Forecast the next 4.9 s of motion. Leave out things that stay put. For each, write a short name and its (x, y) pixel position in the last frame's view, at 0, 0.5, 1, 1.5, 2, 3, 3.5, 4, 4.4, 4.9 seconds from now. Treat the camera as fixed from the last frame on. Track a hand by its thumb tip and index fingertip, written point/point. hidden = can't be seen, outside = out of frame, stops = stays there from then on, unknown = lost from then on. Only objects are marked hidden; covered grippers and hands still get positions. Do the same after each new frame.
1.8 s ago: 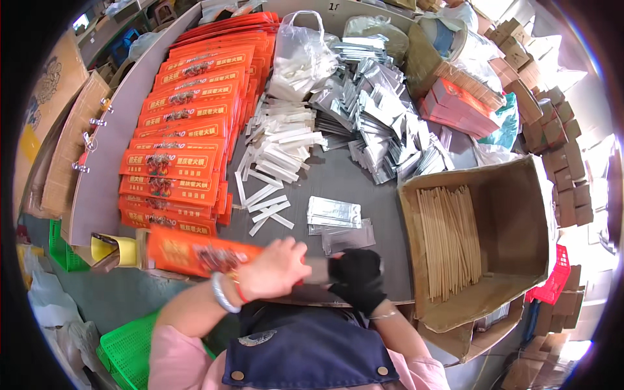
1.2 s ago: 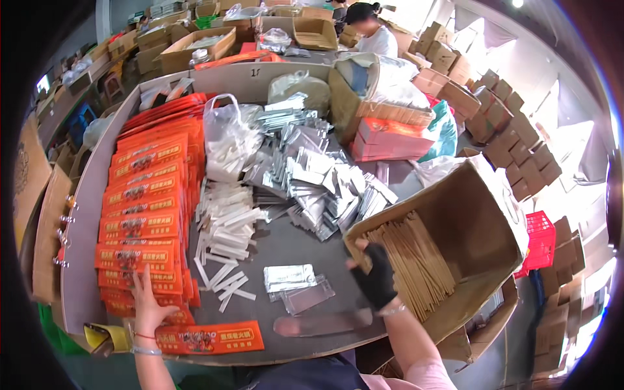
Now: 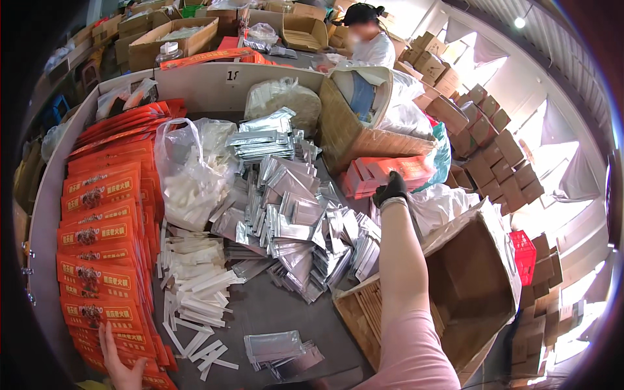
curved metal guide blade: (327, 381) (327, 381) (327, 381) (327, 381) (327, 381) (327, 381) (303, 389) outside outside outside
stack of red sleeves: (388, 173) (364, 272) (301, 389) outside outside outside outside stops
left hand: (140, 363)/(105, 322) (258, 341)/(252, 307) outside/(300, 387) outside outside outside outside/(216, 382) outside/(214, 372) outside/(219, 367) (224, 348)/(223, 346)
right hand: (387, 171)/(384, 175) (349, 335)/(347, 311) outside/(318, 383) outside outside outside/(257, 378) (322, 389)/(325, 365) outside/(315, 384) outside/(264, 382) (389, 348)/(394, 346)

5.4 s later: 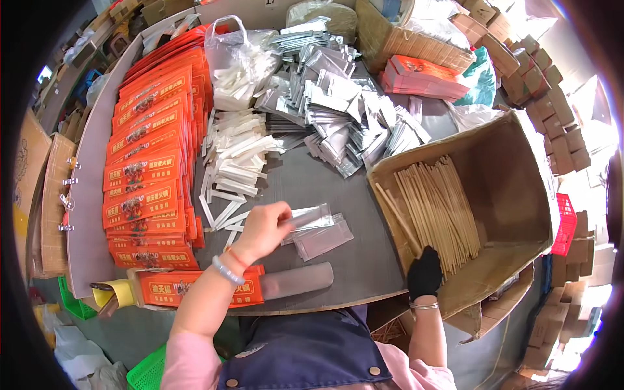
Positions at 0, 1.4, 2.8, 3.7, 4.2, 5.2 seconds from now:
curved metal guide blade: (291, 282) (313, 267) (293, 280) (293, 280) (294, 276) (295, 286)
red printed sleeve: hidden (200, 287) (200, 287) (211, 288) (188, 276) (138, 225)
left hand: (293, 229)/(287, 219) (234, 266)/(217, 242) (290, 226)/(288, 218) (275, 297)/(271, 266) (260, 288)/(262, 280) (267, 285)/(236, 251)
right hand: (419, 258)/(424, 254) (330, 287)/(344, 257) (423, 259)/(430, 255) (324, 277)/(317, 269) (316, 293)/(318, 260) (332, 299)/(329, 266)

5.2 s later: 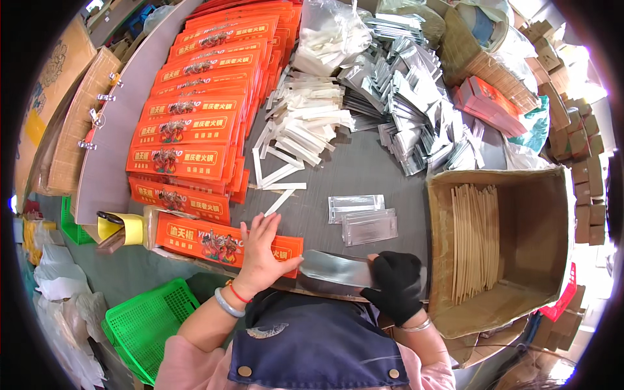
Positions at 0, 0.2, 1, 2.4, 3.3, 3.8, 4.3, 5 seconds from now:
curved metal guide blade: (346, 270) (308, 264) (351, 262) (351, 262) (355, 260) (337, 259) stops
red printed sleeve: (228, 244) (229, 245) (230, 245) (239, 246) (175, 156) stops
pair of wooden chopsticks: hidden hidden (455, 233) (342, 247) hidden hidden hidden hidden
silver foil packet: hidden hidden hidden (351, 202) (351, 202) (351, 202) (354, 198) (337, 256)
left hand: (299, 261)/(277, 217) (298, 263)/(282, 220) (356, 233)/(354, 229) (306, 267)/(310, 234) (300, 256)/(277, 216) (280, 196)/(281, 185) (358, 221)/(358, 211) (308, 269)/(309, 243)
right hand: (362, 292)/(372, 258) (310, 283)/(316, 248) (452, 278)/(459, 272) (374, 252)/(377, 239) (365, 280)/(383, 251) (400, 251)/(418, 236) (450, 270)/(457, 268) (401, 274)/(400, 262)

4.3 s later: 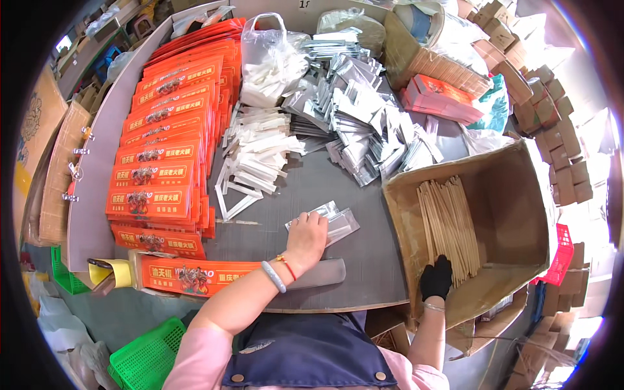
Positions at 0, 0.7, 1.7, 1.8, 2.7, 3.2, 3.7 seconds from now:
curved metal guide blade: (317, 274) (317, 274) (330, 257) (328, 264) (307, 276) stops
red printed sleeve: (207, 276) (208, 277) (154, 191) (147, 205) stops
pair of wooden chopsticks: hidden hidden hidden hidden hidden (426, 223) (468, 233)
silver foil packet: (316, 215) (307, 273) hidden hidden hidden hidden hidden
white toothpick packet: hidden hidden hidden (241, 206) (258, 211) (294, 221) (329, 230)
left hand: (324, 236)/(322, 227) (282, 288)/(278, 265) (225, 236)/(222, 215) (268, 278)/(247, 242) (248, 215)/(247, 210) (317, 241)/(312, 231) (317, 235)/(316, 226)
right hand: (430, 266)/(436, 262) (374, 279)/(372, 268) (338, 279)/(355, 252) (335, 284)/(351, 256) (436, 260)/(446, 254) (426, 262)/(431, 260) (442, 255)/(439, 253)

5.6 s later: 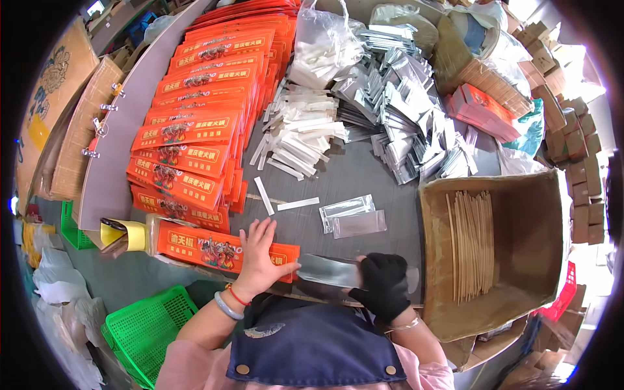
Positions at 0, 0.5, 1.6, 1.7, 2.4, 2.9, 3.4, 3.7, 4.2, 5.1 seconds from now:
curved metal guide blade: (339, 272) (331, 269) (331, 269) (331, 269) (356, 247) (336, 273) (332, 265) stops
red printed sleeve: (226, 251) (225, 251) (228, 253) (235, 254) (200, 179) (175, 167) stops
silver foil packet: (359, 224) (359, 224) (329, 264) hidden hidden hidden hidden hidden hidden hidden
silver foil packet: hidden hidden (349, 213) (349, 213) (349, 213) (349, 213) (349, 213) (353, 212) (349, 259) hidden
left hand: (297, 266)/(273, 223) (295, 206)/(290, 202) (294, 282)/(298, 252) (300, 285)/(307, 253) (258, 207)/(262, 194) (297, 266)/(275, 226) (268, 206)/(268, 199) (341, 215)/(337, 208) (340, 261)/(335, 248) (307, 275)/(321, 263)
right hand: (344, 289)/(357, 259) (453, 271)/(462, 268) (378, 283)/(376, 272) (347, 277)/(344, 265) (359, 275)/(380, 249) (345, 291)/(358, 261) (458, 268)/(471, 263) (454, 270)/(460, 267) (451, 268)/(456, 260) (328, 279)/(341, 253)

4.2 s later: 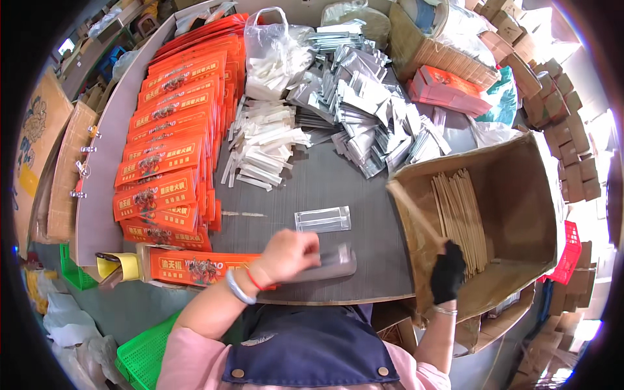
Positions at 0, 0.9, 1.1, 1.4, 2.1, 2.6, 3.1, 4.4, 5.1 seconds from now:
curved metal guide blade: (320, 268) (311, 267) (335, 248) (330, 264) (311, 271) (311, 271) (311, 271) (329, 268) (302, 270)
red printed sleeve: (213, 268) (223, 271) (199, 218) (152, 190) (152, 190) (152, 190) (152, 190) hidden hidden
red printed sleeve: hidden hidden (212, 267) (210, 268) (213, 269) (213, 269) (213, 269) (154, 188) (154, 188)
silver foil packet: (323, 219) (323, 219) (323, 219) (323, 219) (323, 219) (326, 219) (313, 270) hidden hidden
white toothpick packet: hidden hidden hidden hidden (263, 196) (281, 229) (304, 268) hidden hidden
left hand: (319, 262)/(312, 250) (290, 280)/(301, 266) (252, 233)/(256, 225) (278, 276)/(249, 241) (258, 201)/(256, 190) (312, 224)/(311, 215) (290, 278)/(288, 256) (279, 274)/(250, 238) (272, 242)/(261, 208)
right hand: (438, 251)/(441, 242) (312, 282)/(319, 254) (341, 274)/(356, 245) (341, 282)/(352, 251) (431, 239)/(448, 231) (450, 253)/(457, 248) (377, 268)/(373, 256) (339, 284)/(349, 254) (320, 267)/(331, 235)

